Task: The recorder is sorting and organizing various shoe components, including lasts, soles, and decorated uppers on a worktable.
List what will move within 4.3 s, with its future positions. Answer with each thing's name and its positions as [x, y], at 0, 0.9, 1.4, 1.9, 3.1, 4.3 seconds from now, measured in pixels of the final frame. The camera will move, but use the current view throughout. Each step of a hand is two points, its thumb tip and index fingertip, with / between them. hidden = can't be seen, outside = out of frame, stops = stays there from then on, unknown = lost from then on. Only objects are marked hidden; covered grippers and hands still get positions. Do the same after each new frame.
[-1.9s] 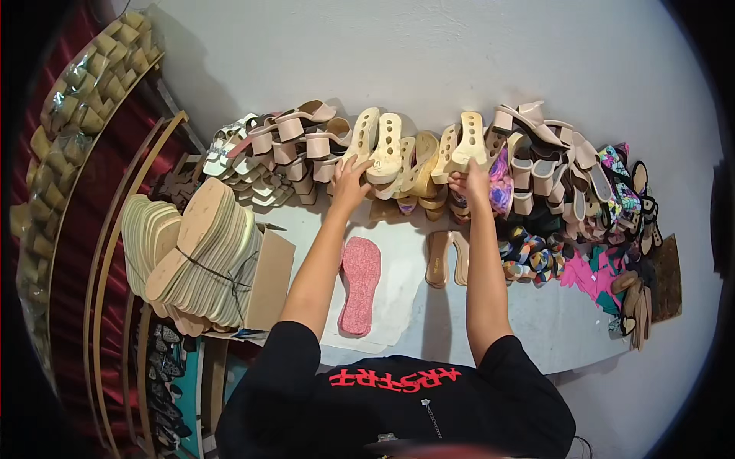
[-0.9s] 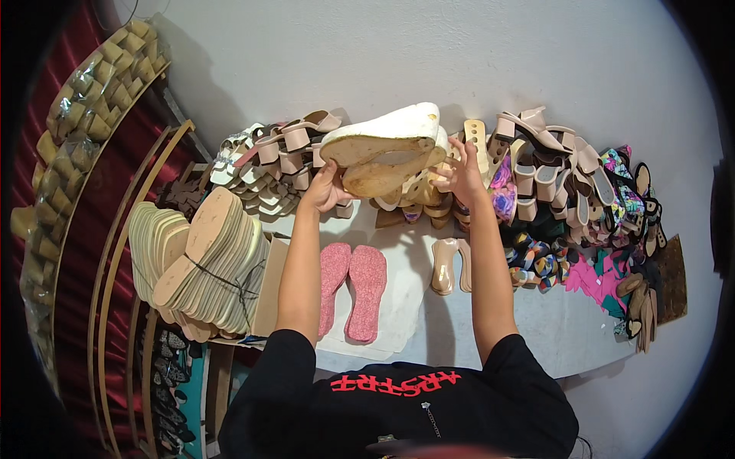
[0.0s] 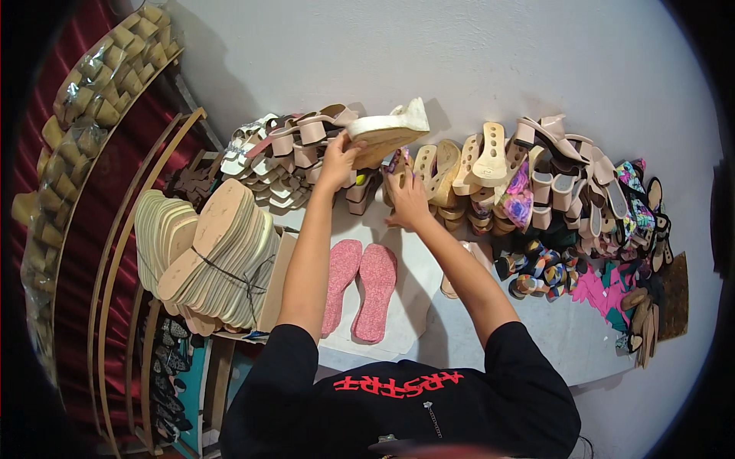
pair of white wedge soles: [387, 130] [387, 128] [403, 153] [374, 144] [354, 144] [355, 160]
floral wedge sole with white edge: [399, 170] [448, 178] [442, 169] [412, 175] [410, 166] [431, 225]
left hand: [365, 143]/[362, 132] [369, 145]/[362, 134] [389, 170]/[382, 155] [358, 179]/[350, 169] [336, 182]/[330, 174] [338, 198]/[332, 188]
right hand: [391, 208]/[395, 175] [472, 127]/[468, 127] [473, 135]/[483, 131] [429, 140]/[435, 134] [389, 196]/[392, 186] [476, 207]/[482, 191]

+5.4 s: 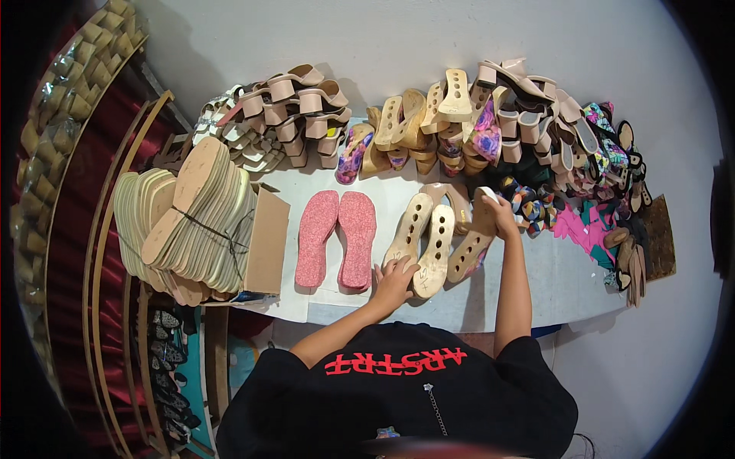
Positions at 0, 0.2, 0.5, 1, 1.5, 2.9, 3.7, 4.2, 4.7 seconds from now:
pair of white wedge soles: [421, 243] [424, 251] [424, 251] [424, 250] [423, 190] [352, 125] stops
floral wedge sole with white edge: [354, 154] [354, 154] [359, 148] [360, 141] [322, 135] [297, 135] [302, 138] [329, 170] [400, 220]
left hand: [411, 291]/[416, 270] [404, 248]/[403, 229] [359, 176]/[347, 153] [354, 158]/[340, 146] [320, 169]/[303, 155] [298, 179]/[282, 163] [300, 183]/[288, 169] [321, 200]/[310, 183] [401, 241]/[385, 226]
right hand: [483, 198]/[481, 196] [464, 196]/[465, 198] [457, 195]/[462, 184] [425, 232]/[421, 224] [448, 170]/[445, 150] [335, 152]/[368, 139] [342, 161]/[365, 134] [377, 176]/[387, 176] [406, 201]/[423, 196]

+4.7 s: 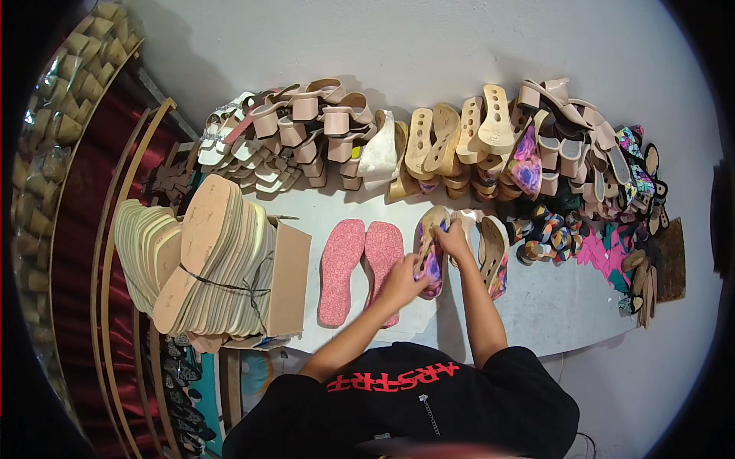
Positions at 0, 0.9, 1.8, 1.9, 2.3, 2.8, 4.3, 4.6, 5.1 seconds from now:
pair of white wedge soles: [380, 151] [378, 151] [383, 156] [379, 155] [382, 152] [378, 144] [403, 152] stops
floral wedge sole with white edge: [431, 252] [466, 264] stops
left hand: [431, 275]/[414, 258] [373, 189]/[372, 189] [367, 195]/[363, 188] [365, 195]/[360, 188] [370, 200]/[365, 188] [357, 198]/[356, 190] [375, 153]/[360, 127] [416, 186]/[414, 165] [410, 168]/[405, 157]
right hand: [435, 227]/[452, 220] [388, 197]/[396, 209] [396, 183]/[386, 197] [392, 184]/[384, 199] [376, 177]/[405, 168] [366, 168]/[395, 145] [441, 176]/[441, 161] [434, 177]/[437, 161] [432, 163]/[443, 149]

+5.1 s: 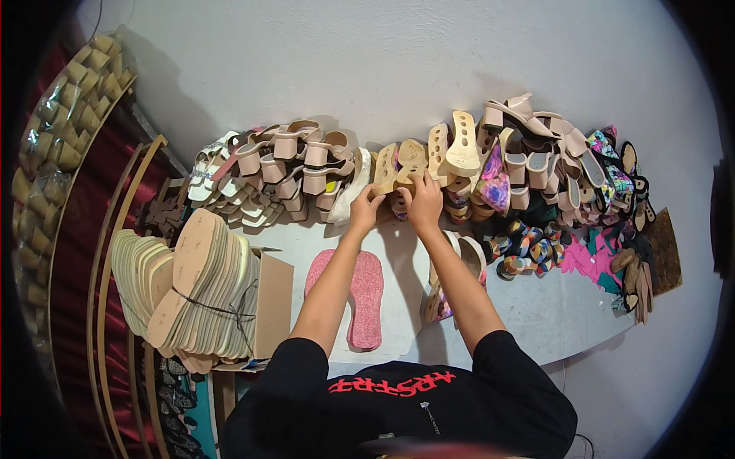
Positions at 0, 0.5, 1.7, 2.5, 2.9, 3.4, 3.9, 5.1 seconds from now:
floral wedge sole with holes: [385, 170] [372, 177] [349, 160] [340, 170] [331, 178] [327, 197] [327, 211] [332, 218]
floral wedge sole with holes: [411, 164] [404, 158] [426, 165] [410, 159] [421, 147] [403, 138] [388, 167] [396, 162]
left hand: [382, 198]/[377, 188] [359, 193]/[355, 183] [335, 188]/[330, 180] [328, 198]/[325, 194] [311, 208]/[307, 206] [287, 230]/[285, 216] [285, 233]/[282, 225] [283, 231]/[280, 228]
right hand: [401, 191]/[411, 177] [421, 171]/[431, 168] [391, 185]/[402, 172] [426, 175]/[428, 164] [450, 112]/[463, 101] [415, 101]/[420, 102] [395, 120]/[400, 126] [377, 178]/[417, 150]

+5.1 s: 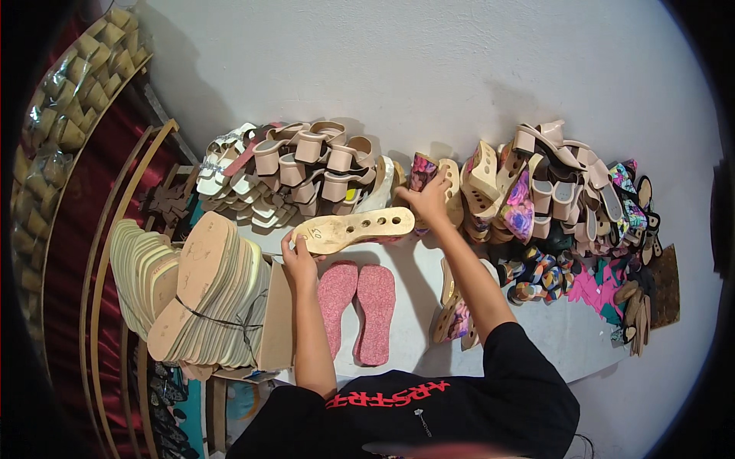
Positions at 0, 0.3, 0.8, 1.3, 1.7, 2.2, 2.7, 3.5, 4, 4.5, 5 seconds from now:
floral wedge sole with white edge: [487, 281] [487, 281] [487, 281] [487, 281] [487, 281] [487, 281] [489, 306] [492, 298] [485, 228] [461, 179] [467, 188]
floral wedge sole with white edge: [452, 312] [452, 312] [452, 312] [452, 312] [452, 312] [452, 312] [452, 312] [473, 309] [428, 246] [422, 187] [431, 178]
floral wedge sole with holes: [354, 228] [354, 228] [371, 217] [388, 181] [405, 173] stops
left hand: [299, 235]/[296, 231] [299, 231]/[294, 227] [334, 176]/[328, 174] [379, 184]/[373, 173] [390, 210]/[396, 176] [400, 202]/[399, 170] [410, 222]/[389, 195] [457, 321]/[443, 304] [394, 261]/[378, 235] [405, 207]/[388, 183] [416, 204]/[398, 180]
right hand: [403, 190]/[447, 165] [420, 200]/[454, 172] [404, 237]/[424, 203] [390, 221]/[415, 196] [398, 192]/[426, 192] [429, 218]/[440, 212] [487, 290]/[504, 286] [484, 320]/[493, 316] [479, 245]/[464, 242] [448, 199]/[457, 202] [441, 191]/[468, 194]

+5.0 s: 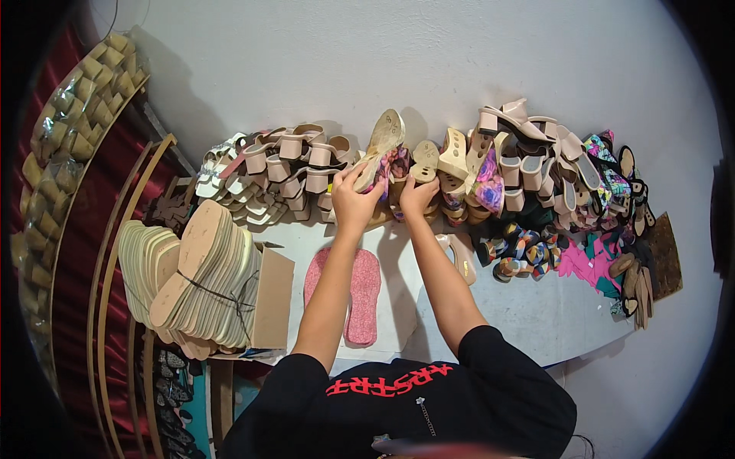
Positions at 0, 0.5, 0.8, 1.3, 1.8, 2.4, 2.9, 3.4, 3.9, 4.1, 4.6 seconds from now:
floral wedge sole with white edge: [424, 164] [422, 166] [424, 168] [470, 173] [470, 173] [470, 173] hidden hidden hidden hidden hidden
floral wedge sole with white edge: [379, 151] [375, 155] [398, 148] [417, 139] [426, 155] stops
pale floral wedge sole with holes: [454, 154] [454, 154] [454, 154] [458, 150] [501, 147] [503, 191] [457, 168] [455, 160] [454, 165] stops
left hand: [382, 184]/[364, 165] [377, 187]/[360, 167] [399, 177]/[381, 157] [430, 165]/[412, 145] [438, 170]/[424, 154] [461, 195]/[458, 166] [449, 206]/[428, 181] [469, 177]/[448, 153] [453, 174]/[439, 145] [456, 211]/[443, 186] [442, 257]/[434, 243]
right hand: [412, 176]/[439, 177] [419, 188]/[435, 191] [426, 193]/[448, 196] [456, 169]/[464, 165] [517, 180]/[526, 175] [553, 187]/[552, 162] [522, 167]/[526, 156] [515, 200]/[516, 194] [506, 216]/[506, 210] [502, 226]/[502, 221] [485, 257]/[485, 252]

